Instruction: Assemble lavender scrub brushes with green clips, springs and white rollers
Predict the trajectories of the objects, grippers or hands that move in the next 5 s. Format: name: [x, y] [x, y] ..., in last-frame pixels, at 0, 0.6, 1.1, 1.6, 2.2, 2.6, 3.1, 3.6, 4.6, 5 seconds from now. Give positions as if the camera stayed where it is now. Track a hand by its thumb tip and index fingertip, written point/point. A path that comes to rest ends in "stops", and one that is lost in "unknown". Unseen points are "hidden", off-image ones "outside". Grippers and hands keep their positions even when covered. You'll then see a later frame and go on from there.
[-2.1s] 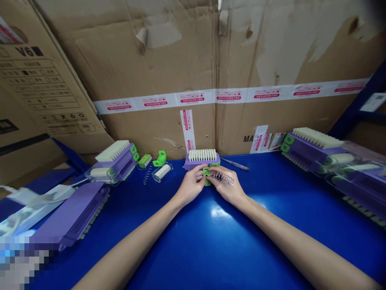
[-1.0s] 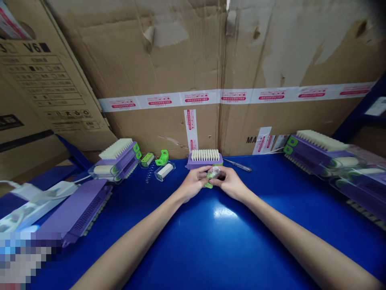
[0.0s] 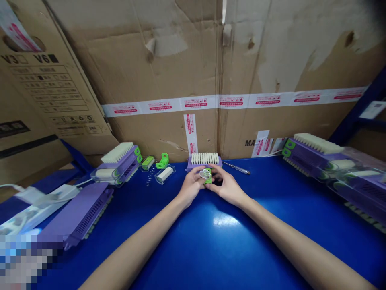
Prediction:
lavender scrub brush body: [204, 161] [204, 161] [204, 161] [204, 161] [205, 169] [211, 168] [219, 163] [219, 168] stops
flat green clip: [208, 176] [210, 176] [207, 177] [176, 168] [174, 167] [171, 153] [174, 158] [190, 179] [205, 174] [211, 179]
metal coil spring: [204, 174] [202, 169] [209, 168] [183, 153] [185, 163] [184, 157] [198, 151] [205, 170] hidden hidden
left hand: [212, 177]/[206, 168] [211, 176]/[208, 172] [210, 176]/[211, 170] [176, 160]/[181, 160] [172, 159]/[176, 158] [175, 152]/[175, 144] [180, 156]/[178, 142] [197, 177]/[200, 163] [210, 179]/[210, 161] [215, 184]/[213, 169]
right hand: [207, 185]/[205, 165] [206, 185]/[207, 164] [203, 188]/[204, 171] [205, 174]/[209, 157] [211, 179]/[207, 155] [220, 175]/[221, 149] [223, 173]/[226, 154] [217, 174]/[223, 155] [216, 175]/[220, 155] [216, 177]/[221, 157]

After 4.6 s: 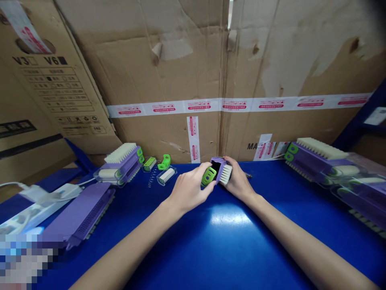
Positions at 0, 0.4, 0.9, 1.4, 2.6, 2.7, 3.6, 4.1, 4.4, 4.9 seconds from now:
lavender scrub brush body: [222, 171] [223, 173] [223, 174] [223, 173] [221, 174] [221, 173] [205, 162] [204, 169] [201, 167] [200, 167]
flat green clip: [208, 176] [213, 182] [213, 180] [213, 176] [215, 174] [215, 172] [205, 159] [214, 179] [209, 177] [208, 177]
left hand: [213, 182]/[213, 164] [218, 188]/[217, 172] [220, 177]/[213, 170] [216, 168]/[214, 161] [216, 175]/[211, 164] [217, 176]/[211, 163] [197, 170]/[197, 158] [199, 180]/[206, 175] [195, 179]/[203, 172] [172, 175]/[170, 173]

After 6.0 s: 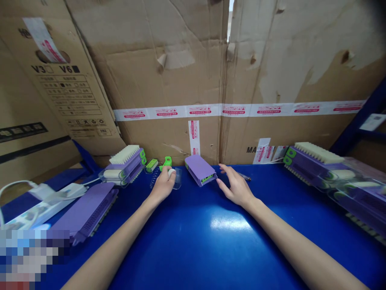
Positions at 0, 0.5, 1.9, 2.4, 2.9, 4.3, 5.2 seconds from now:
white roller: [172, 172] [191, 172] [220, 176] [216, 175] [217, 174] [214, 173] [220, 185]
clear plastic cover: [177, 179] hidden [169, 183] stops
left hand: [174, 172]/[173, 170] [192, 176]/[191, 164] [209, 188]/[210, 164] [210, 181]/[204, 164] [210, 181]/[204, 164] [210, 179]/[204, 162] [216, 192]/[217, 167]
right hand: [218, 180]/[218, 165] [215, 182]/[214, 169] [220, 173]/[220, 168] [214, 176]/[215, 164] [216, 174]/[218, 162] [214, 175]/[214, 162] [228, 170]/[227, 161]

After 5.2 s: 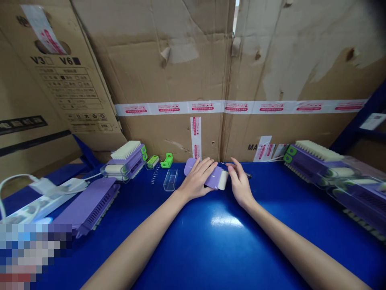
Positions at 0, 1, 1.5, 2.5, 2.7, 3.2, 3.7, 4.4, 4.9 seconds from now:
white roller: [223, 180] [216, 188] [216, 188] [222, 177] [221, 177] [222, 174] [215, 178] [215, 172] [218, 170]
clear plastic cover: [171, 180] [174, 176] [225, 165] [224, 177] [223, 177] [224, 175] [216, 178] [217, 172] [220, 170]
left hand: [218, 188]/[219, 164] [176, 177]/[170, 169] [222, 183]/[216, 166] [216, 193]/[209, 163] [216, 193]/[208, 163] [210, 188]/[208, 168] [204, 184]/[198, 165] [202, 183]/[194, 166] [206, 174]/[194, 169]
right hand: [230, 166]/[229, 158] [221, 175]/[220, 165] [226, 169]/[227, 158] [222, 170]/[220, 165] [220, 170]/[219, 166] [220, 172]/[223, 160] [226, 186]/[212, 170] [224, 182]/[217, 167] [215, 187]/[217, 162]

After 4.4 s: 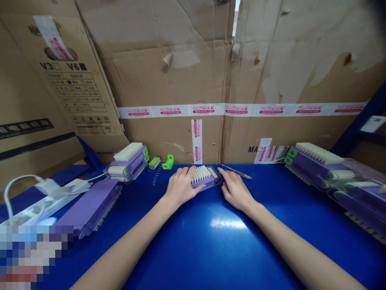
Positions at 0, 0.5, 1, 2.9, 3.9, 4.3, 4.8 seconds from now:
lavender scrub brush body: [199, 178] [201, 180] [201, 186] [186, 181] [104, 227] [98, 214] [99, 209]
white roller: [215, 173] [219, 172] [218, 173] [193, 164] [122, 193] [113, 187] [111, 184]
clear plastic cover: [217, 174] [220, 172] [220, 172] [193, 163] [124, 193] [115, 186] [114, 183]
lavender scrub brush body: [90, 208] [90, 208] [90, 208] [194, 241] [211, 236] stops
left hand: [202, 184]/[194, 167] [206, 176]/[195, 171] [201, 174]/[198, 185] [210, 285]/[208, 233] [114, 213]/[121, 199] [102, 200]/[109, 190] [117, 192]/[115, 184]
right hand: [224, 184]/[217, 169] [215, 188]/[217, 164] [214, 185]/[217, 164] [223, 173]/[221, 166] [230, 167]/[225, 166] stops

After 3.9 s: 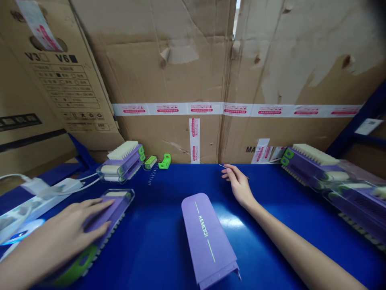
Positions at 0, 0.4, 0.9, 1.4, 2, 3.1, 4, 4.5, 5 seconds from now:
lavender scrub brush body: [96, 230] [90, 216] [91, 211] [78, 218] stops
white roller: [116, 194] [107, 187] [104, 184] hidden hidden [105, 185] hidden hidden hidden
clear plastic cover: [119, 194] [110, 186] [109, 183] hidden hidden [107, 184] hidden hidden hidden
lavender scrub brush body: [208, 239] [208, 239] [208, 239] [214, 190] [210, 168] [208, 170] [213, 167] [202, 166] [200, 165]
green curved end cap: [165, 161] [165, 161] [165, 161] [165, 161] [165, 161] [189, 163] [204, 181] [207, 183] [202, 181]
left hand: [107, 215]/[115, 200] [95, 201]/[103, 191] [111, 193]/[110, 185] [206, 199]/[207, 180] [208, 173]/[202, 162] [185, 170]/[188, 160] [201, 186]/[206, 178] [213, 190]/[213, 173] [208, 183]/[199, 164]
right hand: [228, 169]/[223, 166] [228, 170]/[223, 167] [227, 169]/[223, 167] [235, 165]/[227, 165] [225, 165]/[226, 158] [214, 178]/[216, 162] [216, 177]/[215, 165] [208, 185]/[208, 165] [210, 181]/[208, 170]

